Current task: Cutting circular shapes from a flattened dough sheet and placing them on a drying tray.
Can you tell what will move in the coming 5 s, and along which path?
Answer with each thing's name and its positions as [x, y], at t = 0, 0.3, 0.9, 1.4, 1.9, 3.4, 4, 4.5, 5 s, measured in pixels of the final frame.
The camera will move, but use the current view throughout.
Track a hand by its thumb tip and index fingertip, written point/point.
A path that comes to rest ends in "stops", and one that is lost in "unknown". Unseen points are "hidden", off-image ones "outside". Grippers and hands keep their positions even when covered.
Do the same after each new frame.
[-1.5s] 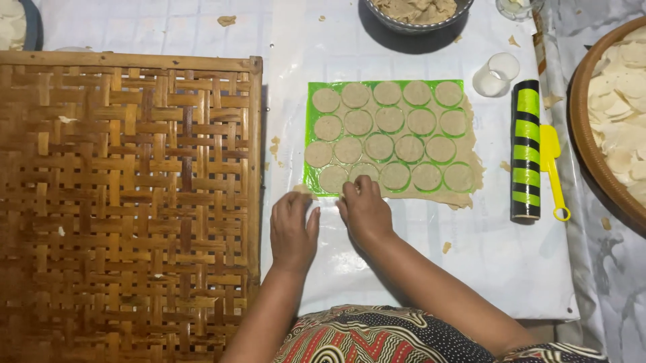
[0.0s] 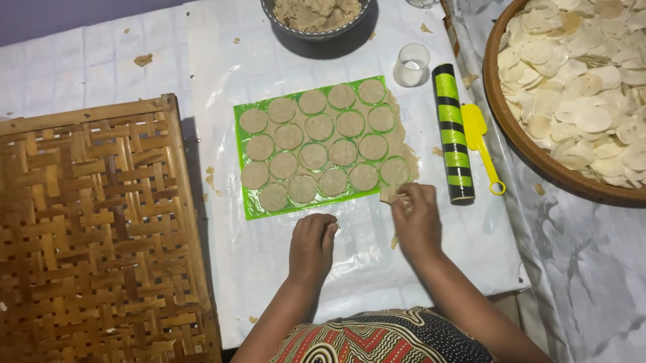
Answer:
lump of dough trimmings: [396, 196] [390, 194] [398, 214] [416, 159] [413, 161] [397, 118] [403, 92] [422, 76] [421, 91]
left hand: [335, 225]/[336, 222] [353, 221]/[351, 221] [377, 219]/[386, 199] [347, 218]/[359, 209] [349, 221]/[361, 211] [351, 222]/[358, 208] stops
right hand: [397, 203]/[399, 195] [372, 201]/[392, 192] [390, 212]/[395, 198] [417, 150]/[415, 140] [418, 177]/[407, 154] [401, 126]/[396, 113] [407, 92]/[409, 74] [397, 96]/[392, 92] [367, 108]/[370, 112]

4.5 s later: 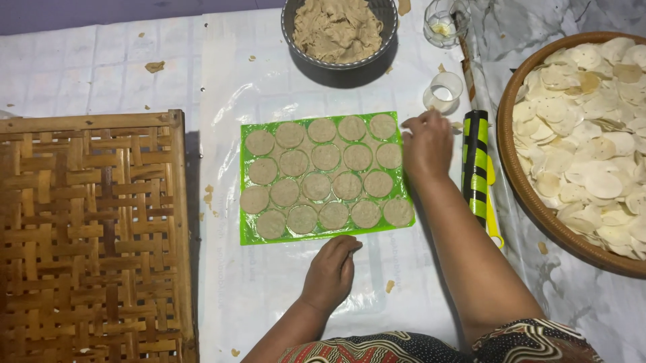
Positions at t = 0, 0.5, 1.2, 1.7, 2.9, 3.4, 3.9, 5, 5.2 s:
lump of dough trimmings: [436, 114] [432, 129] stops
left hand: [349, 260]/[358, 246] [347, 259]/[356, 246] [348, 260]/[357, 246] [344, 256]/[355, 250] [286, 273]/[302, 267] [285, 272]/[301, 267] [287, 278]/[298, 267] stops
right hand: [410, 134]/[405, 129] [377, 141]/[380, 145] [377, 167]/[380, 166] [373, 182]/[375, 184] [357, 203]/[356, 198] [378, 192]/[376, 186] [353, 181]/[351, 175] [336, 148]/[343, 139] [340, 149]/[339, 143]

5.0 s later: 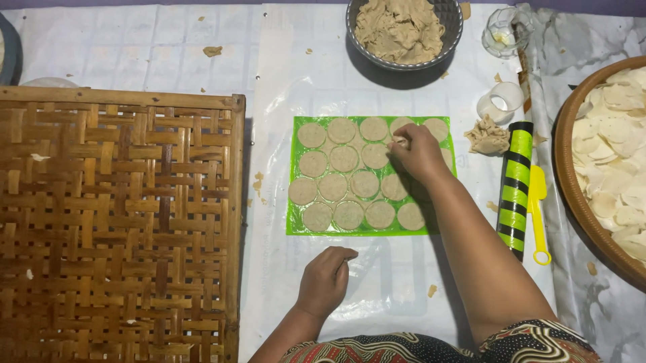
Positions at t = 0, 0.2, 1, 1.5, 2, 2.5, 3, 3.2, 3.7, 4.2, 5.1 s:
right hand: [393, 146]/[399, 138] [396, 148]/[395, 142] [396, 145]/[395, 139] [352, 129]/[358, 127] [360, 153]/[369, 152] [360, 179]/[366, 170] [384, 206]/[390, 206] [446, 191]/[441, 181] [480, 154]/[484, 141] [344, 148]/[344, 149] [377, 153]/[371, 158]

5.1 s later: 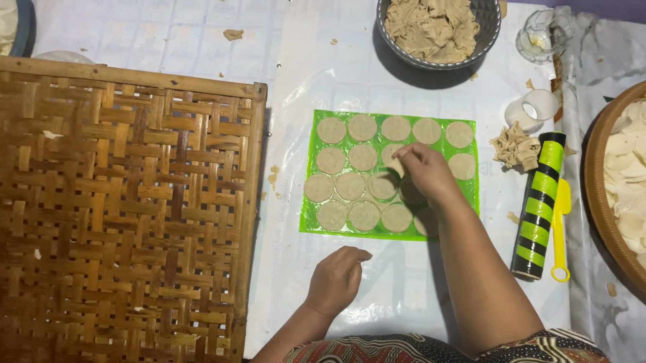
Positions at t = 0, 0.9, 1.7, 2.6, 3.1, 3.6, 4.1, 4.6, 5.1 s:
yellow plastic spatula: [560, 221] [560, 221] [560, 221] [560, 221] [560, 221] [560, 221] [560, 221] [560, 221] [574, 217]
right hand: [402, 154]/[394, 158] [401, 197]/[398, 193] [419, 184]/[423, 183] [364, 201]/[365, 201] [348, 173]/[349, 169] [341, 180]/[343, 180] [403, 205]/[406, 200] [514, 147]/[518, 149] [560, 226]/[563, 217]

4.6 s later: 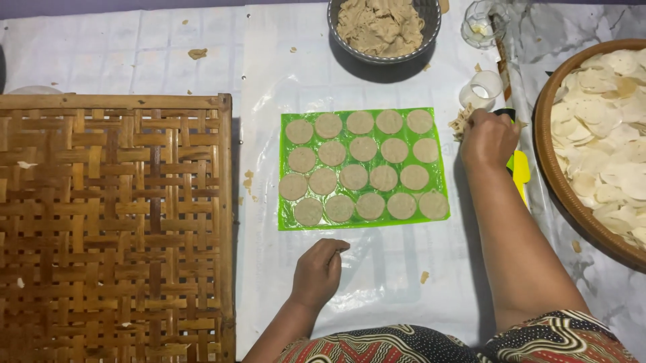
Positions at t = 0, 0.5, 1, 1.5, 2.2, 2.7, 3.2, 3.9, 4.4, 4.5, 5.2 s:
yellow plastic spatula: [521, 176] [531, 180] [532, 196] [520, 262] [509, 254] [511, 251] [506, 248] [471, 245] [419, 246] [413, 246] [440, 227]
round dough disc: [433, 205] [433, 205] [433, 205] [433, 205] [433, 205] [433, 205] [436, 200] [343, 175] [204, 114] [215, 112] [206, 116]
left hand: [334, 256]/[345, 247] [335, 256]/[346, 244] [337, 250]/[350, 244] [362, 240]/[367, 231] [448, 237]/[435, 204] [442, 234]/[435, 201] [440, 224]/[434, 205] [336, 170]/[336, 166] [188, 107]/[189, 102] [197, 104]/[200, 103] [186, 115]/[186, 110]
right hand: [469, 125]/[473, 126] [521, 192]/[524, 183] [514, 200]/[526, 186] [507, 274]/[495, 243] [502, 266]/[477, 241] [501, 268]/[488, 236] [496, 258]/[477, 237] [469, 256]/[458, 233] [430, 259]/[422, 238] [426, 258]/[417, 237] [452, 246]/[445, 222]

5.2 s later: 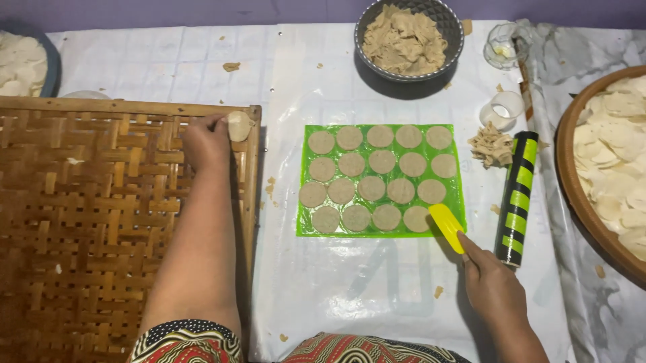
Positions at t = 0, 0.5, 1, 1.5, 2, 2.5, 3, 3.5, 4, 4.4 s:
yellow plastic spatula: [457, 241] [473, 238] [468, 228] [462, 222] [462, 230] [457, 230] [460, 231] [466, 218] [467, 205] [428, 209]
round dough disc: [432, 191] [432, 191] [432, 191] [432, 190] [266, 156] [220, 127] [211, 126] stops
round dough disc: [444, 165] [444, 165] [444, 165] [444, 165] [444, 165] [444, 165] [444, 165] [444, 165] [444, 165] [395, 178]
left hand: [221, 124]/[222, 120] [209, 121]/[214, 122] [331, 159]/[336, 143] [425, 202]/[425, 182] [261, 161]/[263, 158] [212, 127]/[211, 127] [201, 125]/[192, 124] [193, 116]/[185, 128] [233, 127]/[236, 129] [359, 164]/[374, 182]
right hand: [468, 263]/[461, 239] [478, 253]/[477, 233] [481, 245]/[467, 225] [483, 243]/[470, 222] [475, 249]/[466, 230] [469, 250]/[461, 228] [470, 251]/[463, 231] [474, 231]/[467, 214] [482, 221]/[469, 200] [441, 226]/[426, 201]

